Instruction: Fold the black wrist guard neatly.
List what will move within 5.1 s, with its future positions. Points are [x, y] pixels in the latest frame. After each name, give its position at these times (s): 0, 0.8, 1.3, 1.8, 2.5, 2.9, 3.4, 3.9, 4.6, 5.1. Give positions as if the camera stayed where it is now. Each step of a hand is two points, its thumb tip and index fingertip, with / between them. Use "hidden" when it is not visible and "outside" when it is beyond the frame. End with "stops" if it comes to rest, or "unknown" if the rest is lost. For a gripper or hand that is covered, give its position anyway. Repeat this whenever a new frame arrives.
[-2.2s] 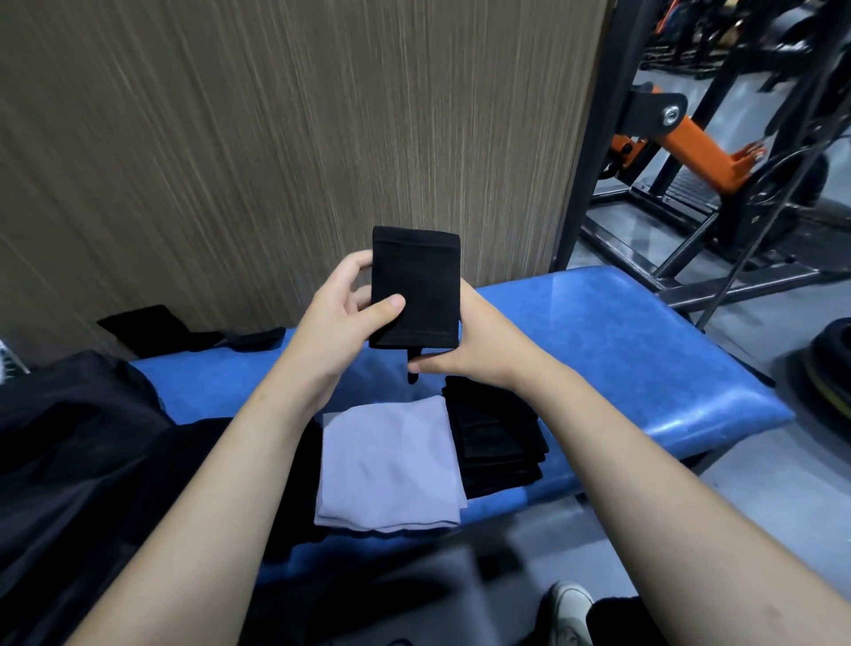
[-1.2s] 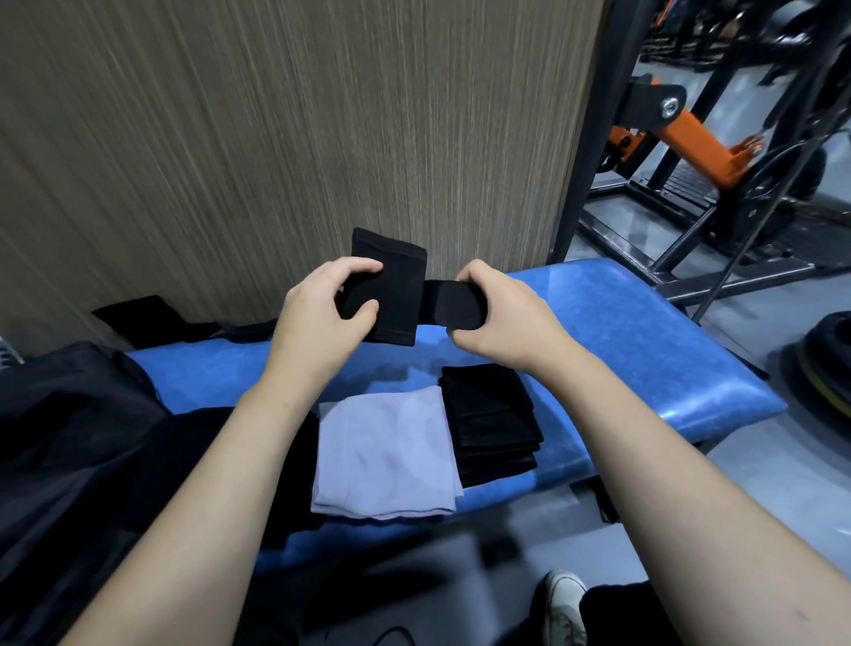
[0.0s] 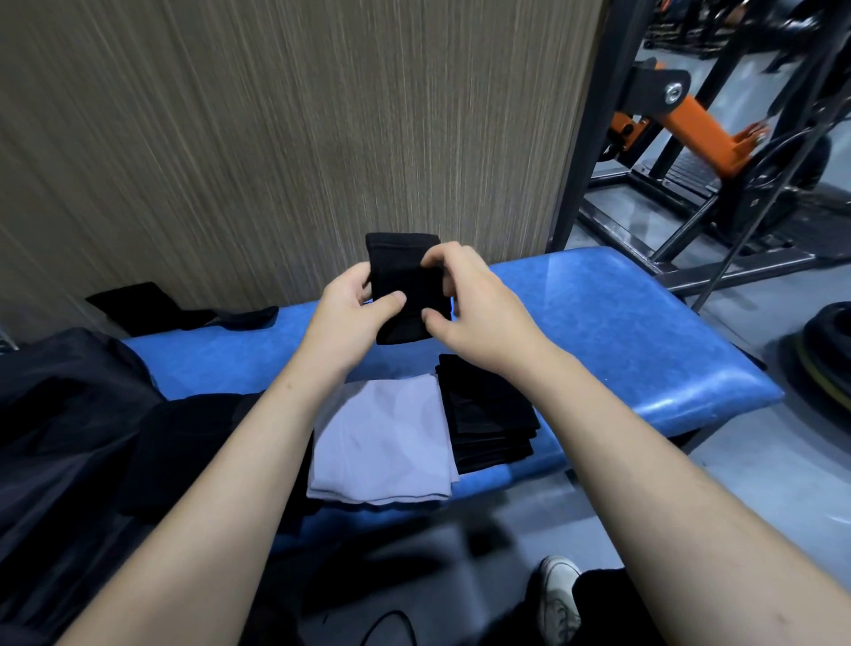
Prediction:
black wrist guard: [407, 288] [456, 324] [490, 378] stops
black wrist guard: [141, 308] [141, 308] [141, 308] [141, 308] [141, 308] [141, 308] [176, 320] [186, 268] [379, 263] [390, 276]
left hand: [397, 298]/[405, 274] [435, 324]/[443, 298] [477, 371]/[482, 355] [471, 371]/[469, 342] [240, 304]/[246, 282] [110, 320]/[117, 273] [158, 310]/[160, 302] [168, 250]/[180, 245] [368, 288]/[365, 269] [384, 278]/[371, 288]
right hand: [428, 313]/[425, 266] [479, 334]/[466, 306] [511, 391]/[499, 362] [490, 392]/[475, 359] [340, 341]/[327, 317] [223, 341]/[214, 297] [197, 344]/[212, 310] [194, 292]/[214, 263] [384, 290]/[398, 252] [423, 300]/[412, 262]

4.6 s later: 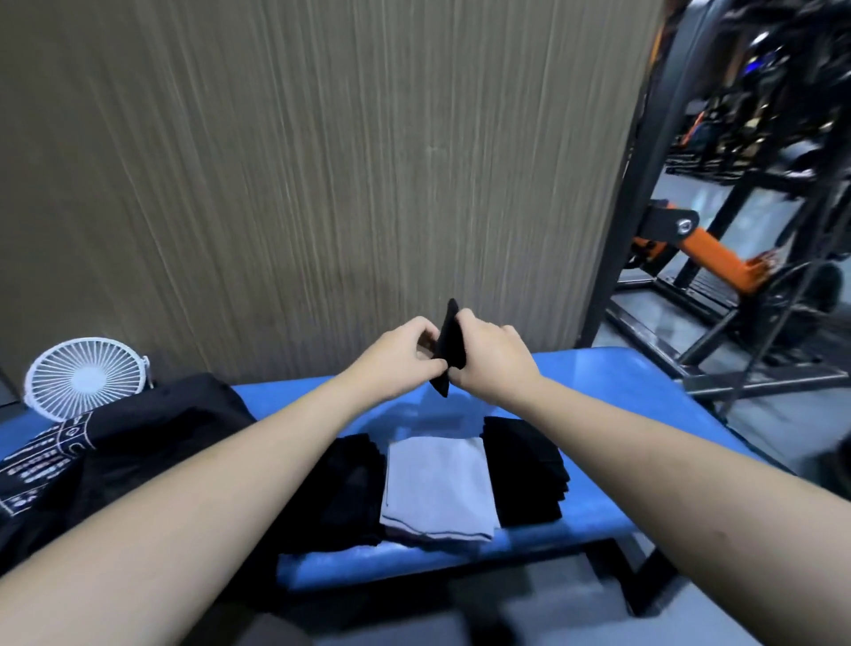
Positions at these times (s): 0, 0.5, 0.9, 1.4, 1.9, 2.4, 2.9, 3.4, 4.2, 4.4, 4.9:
black wrist guard: [449, 346] [453, 356] [461, 356] [455, 364] [463, 366] [469, 368] [480, 375] [526, 418] [527, 440] stops
left hand: [441, 363]/[441, 350] [449, 357]/[438, 364] [447, 354]/[451, 351] [437, 362]/[450, 344] [445, 366]/[455, 350] [454, 369]/[456, 347] [457, 384]/[471, 345] [501, 414]/[508, 393] [515, 443]/[496, 401] [518, 442]/[498, 417] [524, 452]/[520, 417]
right hand: [449, 367]/[462, 339] [475, 377]/[469, 347] [485, 379]/[489, 342] [479, 386]/[482, 351] [486, 394]/[478, 357] [490, 382]/[479, 349] [500, 382]/[490, 351] [533, 429]/[523, 400] [519, 438]/[538, 432] [515, 439]/[536, 439] [524, 444]/[530, 389]

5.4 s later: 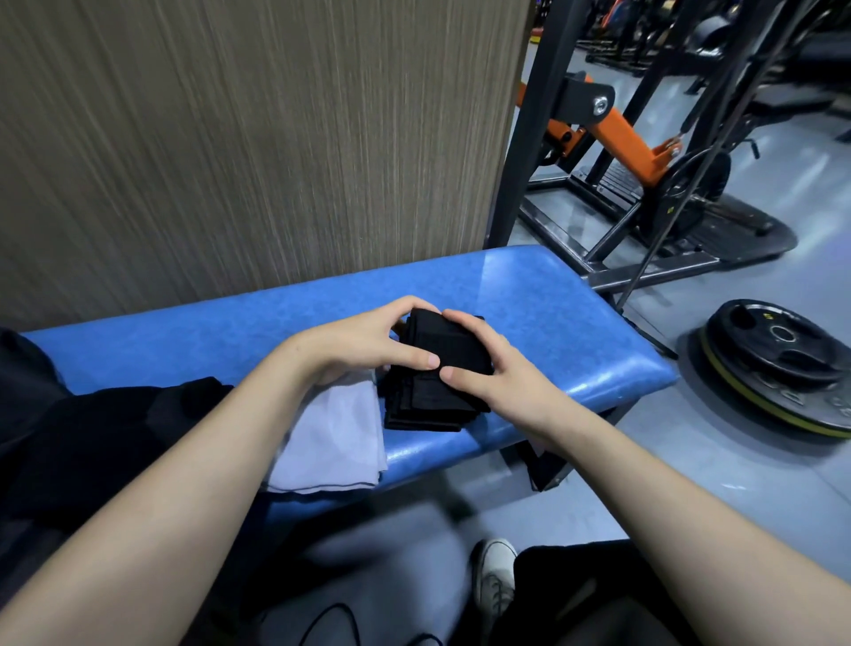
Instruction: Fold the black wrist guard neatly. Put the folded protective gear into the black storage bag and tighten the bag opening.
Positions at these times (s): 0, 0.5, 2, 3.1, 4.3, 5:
black wrist guard: [445, 358] [456, 275] outside outside outside hidden
stack of folded black wrist guards: [436, 384] [451, 300] outside outside outside outside
black drawstring storage bag: [27, 413] [27, 413] [27, 413] [12, 435] outside outside
left hand: [437, 364]/[443, 325] [441, 279]/[449, 209] outside outside outside outside
right hand: [440, 373]/[441, 315] [459, 294]/[466, 240] outside outside outside outside

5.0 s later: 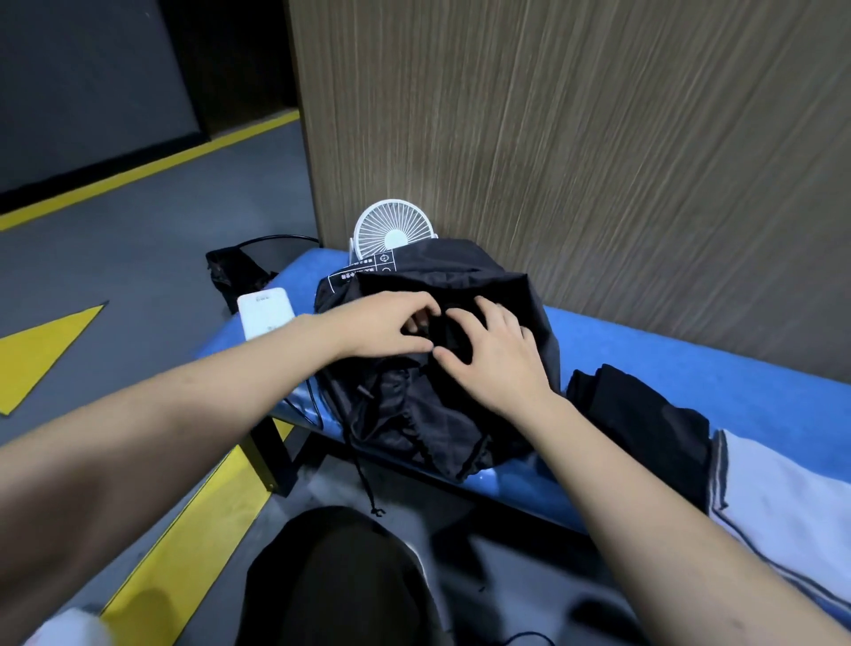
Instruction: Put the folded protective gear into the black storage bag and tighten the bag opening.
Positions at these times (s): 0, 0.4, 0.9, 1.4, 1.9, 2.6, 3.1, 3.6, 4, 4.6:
stack of folded black wrist guards: [459, 333] [492, 310] [517, 306] [523, 323] [530, 343] stops
stack of folded black sleeves: [645, 426] [645, 426] [645, 426] [645, 426] [645, 426] [603, 457] [580, 477] [598, 433] [523, 421] [441, 338]
left hand: [427, 346]/[438, 317] [396, 395]/[404, 357] [386, 389]/[400, 360] [462, 357]/[467, 341] [627, 489]/[633, 413] [564, 491]/[584, 439] [567, 523]/[580, 464] [610, 440]/[563, 365] [533, 402]/[520, 352] [434, 301]/[427, 281]
right hand: [439, 346]/[453, 307] [443, 372]/[443, 335] [481, 363]/[470, 329] [498, 368]/[496, 325] [651, 469]/[633, 379] [580, 523]/[587, 378] [568, 513]/[593, 408] [607, 471]/[621, 348] [499, 500]/[538, 322] [455, 335]/[452, 305]

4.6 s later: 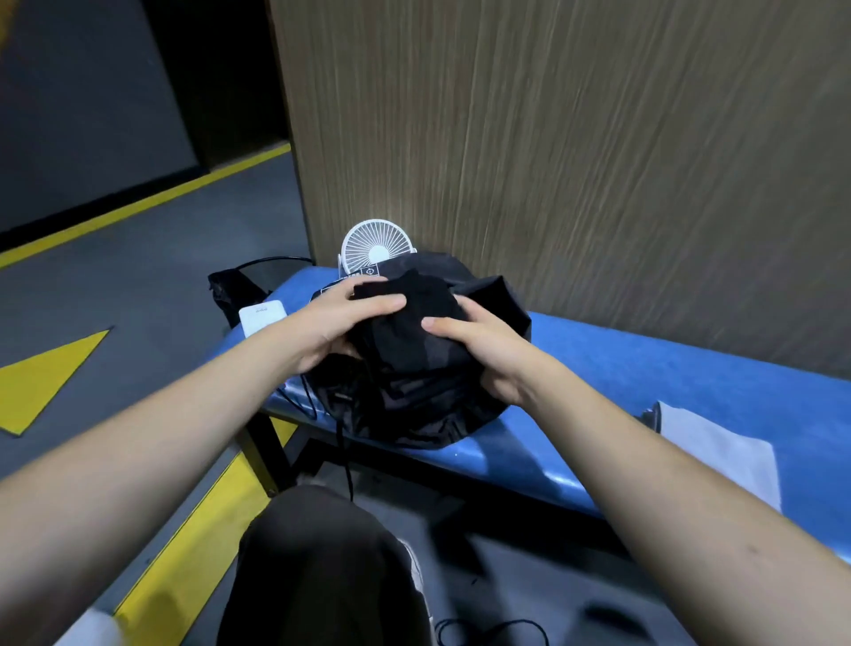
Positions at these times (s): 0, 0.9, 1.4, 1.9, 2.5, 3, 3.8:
stack of folded black sleeves: [412, 330] [416, 349] [400, 345] [410, 345] [417, 333] [426, 329] [435, 321]
black drawstring storage bag: [415, 366] [422, 341] [417, 342] [417, 338] [422, 337] [419, 329] [427, 323]
left hand: [404, 299]/[400, 284] [371, 364]/[396, 310] [361, 376]/[395, 302] [323, 379]/[364, 314] [356, 387]/[362, 372] [350, 391]/[360, 370] [361, 371]/[364, 348]
right hand: [423, 326]/[422, 303] [426, 340]/[449, 306] [390, 346]/[405, 300] [406, 376]/[395, 335] [397, 370]/[381, 332] [410, 355]/[395, 318] [419, 351]/[410, 307]

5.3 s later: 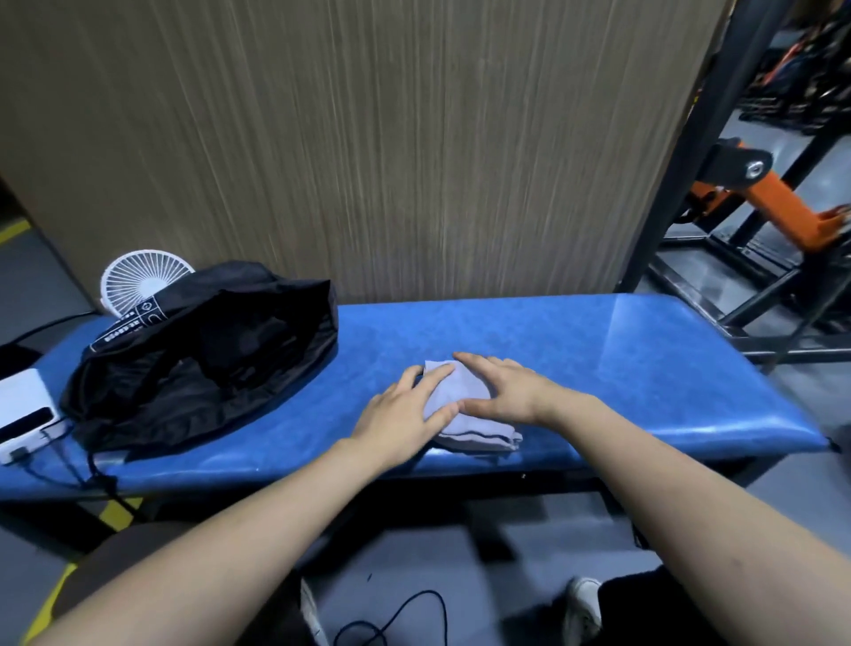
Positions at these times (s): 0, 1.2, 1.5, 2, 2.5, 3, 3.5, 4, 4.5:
stack of folded gray sleeves: [465, 405] [415, 378] [314, 338] [131, 333] [156, 375] [143, 381] [179, 376] [183, 383] [187, 386]
black drawstring storage bag: [206, 357] [206, 357] [206, 357] [206, 357] [206, 357] [206, 357] [212, 346] [187, 345] [201, 345]
left hand: [456, 403]/[451, 362] [392, 380]/[380, 325] [290, 350]/[305, 312] [102, 348]/[98, 309] [138, 395]/[138, 362] [79, 381]/[92, 356] [108, 395]/[82, 377] [19, 371]/[24, 360] [101, 403]/[108, 402]
right hand: [455, 406]/[459, 355] [436, 388]/[418, 366] [343, 352]/[325, 309] [158, 348]/[135, 300] [182, 385]/[163, 354] [130, 379]/[140, 351] [132, 421]/[115, 380] [133, 412]/[133, 387] [132, 426]/[122, 385]

